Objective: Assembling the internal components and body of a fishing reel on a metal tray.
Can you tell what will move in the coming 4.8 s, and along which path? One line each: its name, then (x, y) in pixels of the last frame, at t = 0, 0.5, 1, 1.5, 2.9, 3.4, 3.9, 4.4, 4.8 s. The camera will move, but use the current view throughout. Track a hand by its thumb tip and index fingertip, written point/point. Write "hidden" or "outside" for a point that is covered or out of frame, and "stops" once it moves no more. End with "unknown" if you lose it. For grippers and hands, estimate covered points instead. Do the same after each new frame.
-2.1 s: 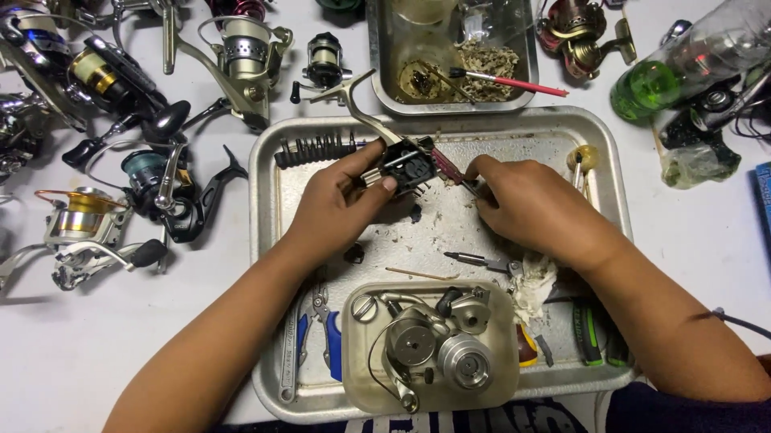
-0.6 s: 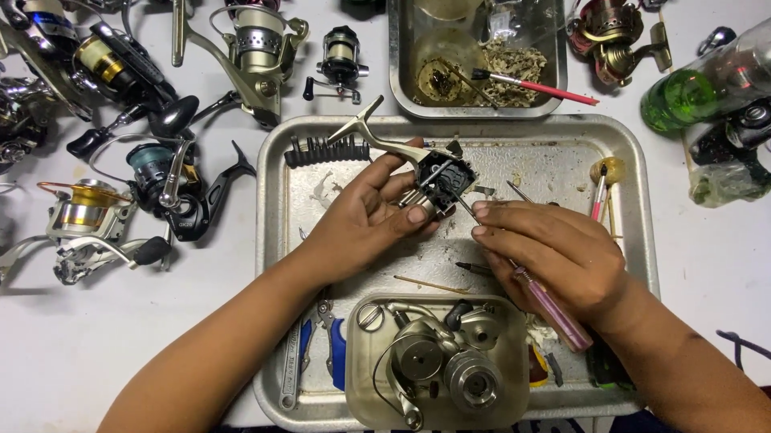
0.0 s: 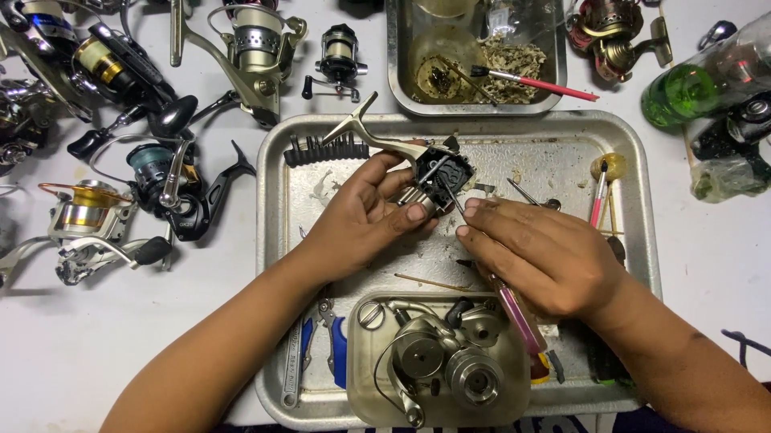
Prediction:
silver fishing reel body: (434, 168) (434, 169) (437, 177) (443, 186) (439, 199) (438, 201) (439, 201) (439, 202) (434, 197)
pink-handled screwdriver: (499, 283) (495, 287) (597, 241) (590, 202) (591, 218) (584, 253) (584, 259) (578, 264) (663, 197)
left hand: (416, 213)/(398, 154) (420, 215)/(405, 185) (426, 219)/(430, 163) (432, 232)/(440, 160) (415, 230)/(415, 163) (411, 227)/(418, 163) (410, 225)/(417, 164) (413, 226)/(419, 165) (409, 220)/(410, 158)
right hand: (477, 250)/(467, 233) (486, 260)/(464, 239) (542, 223)/(532, 213) (539, 202)/(533, 183) (546, 209)/(536, 202) (537, 234)/(524, 223) (533, 244)/(524, 233) (532, 245)/(523, 233) (606, 190)/(607, 158)

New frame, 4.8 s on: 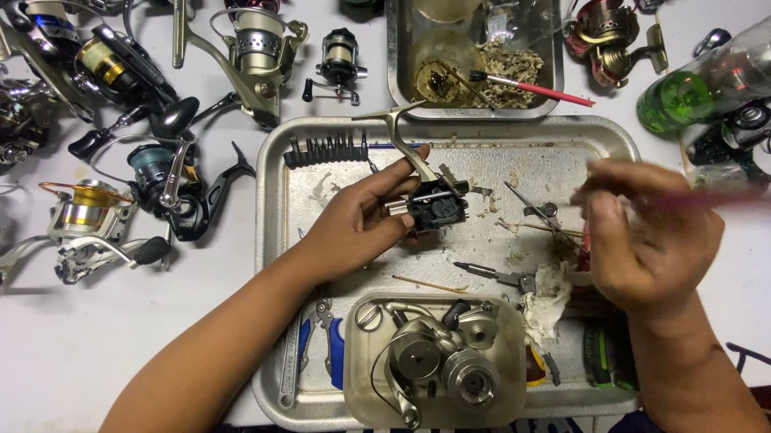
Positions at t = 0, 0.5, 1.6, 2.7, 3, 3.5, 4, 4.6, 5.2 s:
silver fishing reel body: (431, 198) (428, 200) (436, 228) (437, 216) (441, 206) (432, 192) (391, 170) (388, 169) (409, 125)
pink-handled screwdriver: (657, 201) (528, 191) (518, 202) stops
left hand: (407, 221)/(409, 160) (420, 227)/(424, 148) (414, 248)/(453, 183) (428, 242)/(438, 154) (422, 244)/(437, 169) (426, 225)/(435, 188) (405, 192)/(401, 152) (396, 181)/(399, 154) (413, 140)/(415, 112)
right hand: (601, 193)/(602, 162) (541, 219)/(536, 189) (496, 240)/(493, 229) (487, 215)/(483, 204) (484, 217)/(486, 194) (499, 210)/(500, 184) (558, 228)/(559, 214) (551, 285)/(549, 279) (564, 318)/(586, 327)

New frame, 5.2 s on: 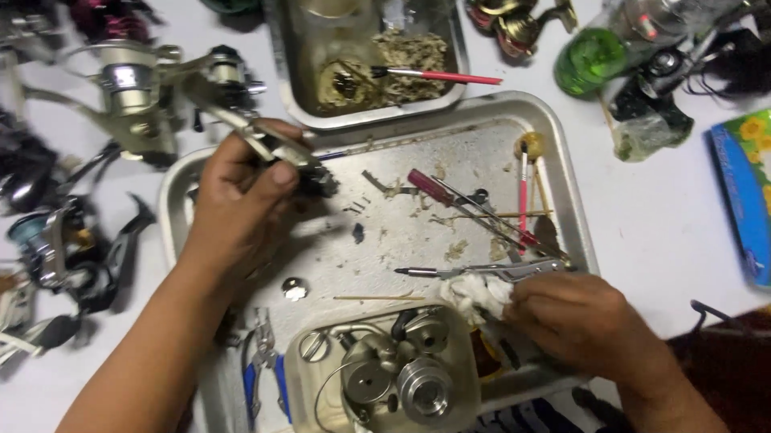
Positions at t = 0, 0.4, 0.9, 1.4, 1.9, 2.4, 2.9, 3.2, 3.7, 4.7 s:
silver fishing reel body: (287, 154) (282, 161) (287, 167) (323, 189) (378, 224) (392, 224) (385, 231) (361, 229) (303, 204) (296, 230)
clear-handled long screwdriver: (496, 235) (496, 235) (496, 235) (496, 235) hidden hidden hidden hidden (508, 245) (517, 259)
crumpled white tissue: (477, 296) (468, 298) (465, 304) (478, 314) (512, 342) stops
left hand: (290, 172)/(294, 137) (287, 177)/(290, 145) (298, 190)/(304, 153) (350, 227)/(321, 155) (377, 250)/(355, 178) (386, 258)/(376, 198) (397, 285)/(382, 192) (391, 267)/(382, 227) (350, 215)/(345, 196) (351, 253)/(349, 234)
right hand: (505, 313)/(528, 317) (499, 326)/(484, 311) (494, 343)/(479, 332) (489, 347)/(475, 320) (397, 263)/(395, 197) (410, 212)/(404, 210) (383, 243)/(398, 238) (413, 243)/(412, 211) (528, 249)/(534, 243) (538, 265)/(515, 236)

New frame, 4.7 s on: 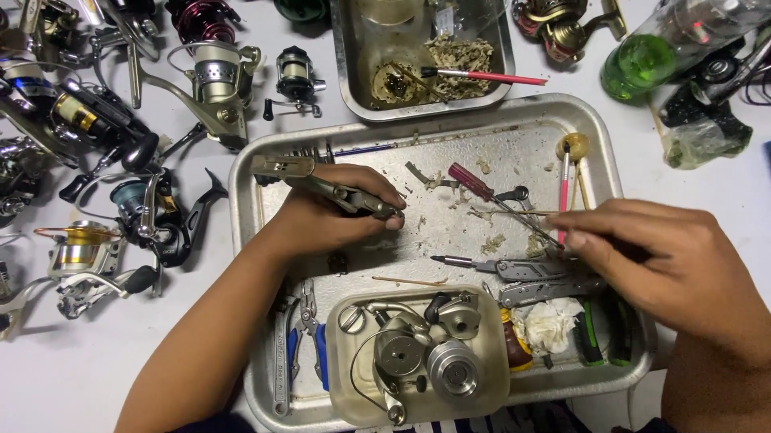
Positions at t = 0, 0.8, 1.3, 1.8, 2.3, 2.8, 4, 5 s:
silver fishing reel body: (349, 198) (353, 208) (367, 231) (365, 232) (365, 232) (358, 221) (359, 207) (362, 199)
clear-handled long screwdriver: (554, 239) (505, 240) (517, 262) (499, 261) (512, 259) (514, 242) (505, 225) (489, 209)
left hand: (397, 224)/(396, 207) (404, 235)/(401, 217) (404, 252)/(409, 241) (401, 247)/(405, 241) (400, 246)/(407, 240) (397, 239)/(398, 227) (390, 223)/(397, 213) (389, 224)/(394, 209)
right hand: (576, 247)/(554, 219) (542, 259)/(510, 237) (533, 273)/(497, 256) (537, 281)/(502, 252) (559, 239)/(500, 250) (562, 265)/(522, 238) (522, 233)/(512, 214) (498, 206)/(484, 204)

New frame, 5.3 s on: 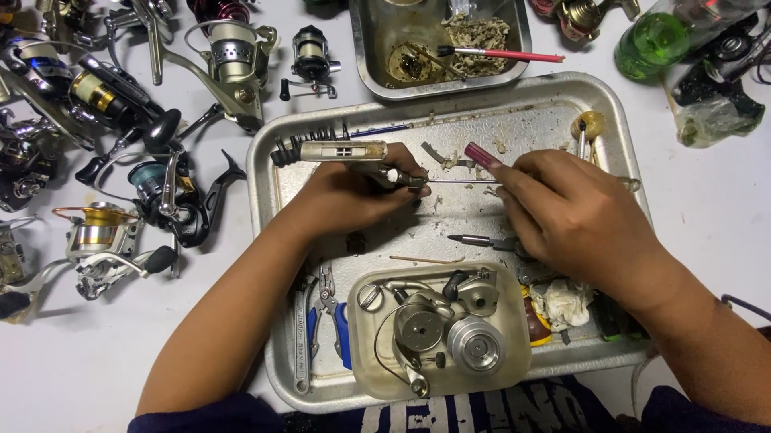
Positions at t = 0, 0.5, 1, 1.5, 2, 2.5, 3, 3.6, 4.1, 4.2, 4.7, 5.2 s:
silver fishing reel body: (383, 173) (386, 175) (380, 168) (380, 168) (381, 168) (381, 167) (379, 163) (374, 155) (354, 135) (352, 134) (351, 133) (355, 138)
clear-handled long screwdriver: (520, 182) (531, 179) (528, 169) (523, 167) (525, 167) (520, 176) (494, 163) (490, 154) (519, 139) (544, 131) (544, 168) hidden
left hand: (412, 196)/(416, 183) (414, 197)/(420, 184) (410, 191)/(414, 178) (408, 191)/(414, 177) (411, 191)/(415, 181) (411, 188)/(419, 176) (416, 186)/(415, 164) (406, 173)/(403, 155) (400, 150)/(387, 140) (400, 150)/(387, 143) (398, 147)/(383, 138) (402, 154)/(387, 144)
right hand: (506, 190)/(499, 169) (504, 184)/(497, 168) (492, 169)/(495, 170) (484, 170)/(479, 167) (480, 173)/(476, 166) (476, 180)/(475, 173) (434, 175)/(431, 165) (444, 174)/(446, 170) (469, 148)/(464, 150) (496, 134)/(479, 126) (522, 179)/(502, 165) (517, 171)/(526, 158)

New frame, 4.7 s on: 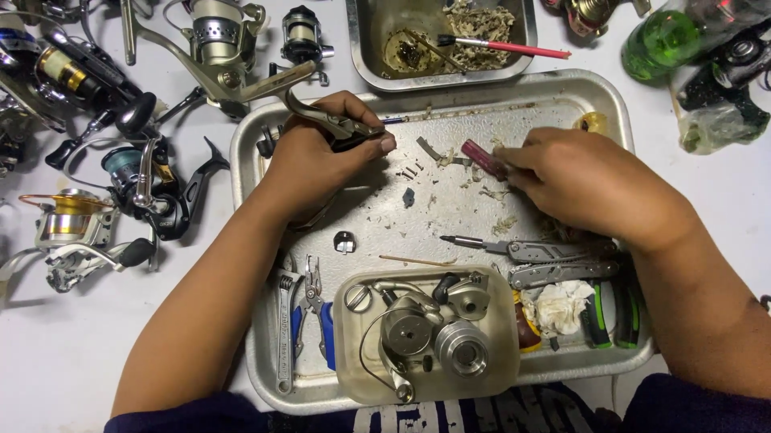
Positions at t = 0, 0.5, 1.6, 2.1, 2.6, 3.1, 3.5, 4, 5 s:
silver fishing reel body: (341, 126) (345, 132) (374, 154) (380, 155) (380, 160) (385, 163) (377, 160) (375, 167) (379, 178)
clear-handled long screwdriver: (542, 171) hidden hidden (597, 201) stops
small dark metal reel cap: hidden hidden (407, 164) (411, 167) (414, 173) (412, 174) (436, 168) stops
left hand: (391, 143)/(375, 133) (394, 151)/(379, 139) (395, 170)/(401, 167) (398, 172)/(400, 172) (400, 177)/(409, 174) (403, 186)/(407, 189) (396, 177)/(407, 180) (396, 183)/(409, 179) (398, 190)/(420, 174)
right hand: (519, 181)/(499, 165) (514, 173)/(524, 160) (409, 168)/(406, 157) (418, 170)/(412, 158) (420, 170)/(420, 166) (419, 178)/(418, 166) (445, 161)/(447, 156) (442, 172)/(433, 159) (451, 165)/(434, 156)

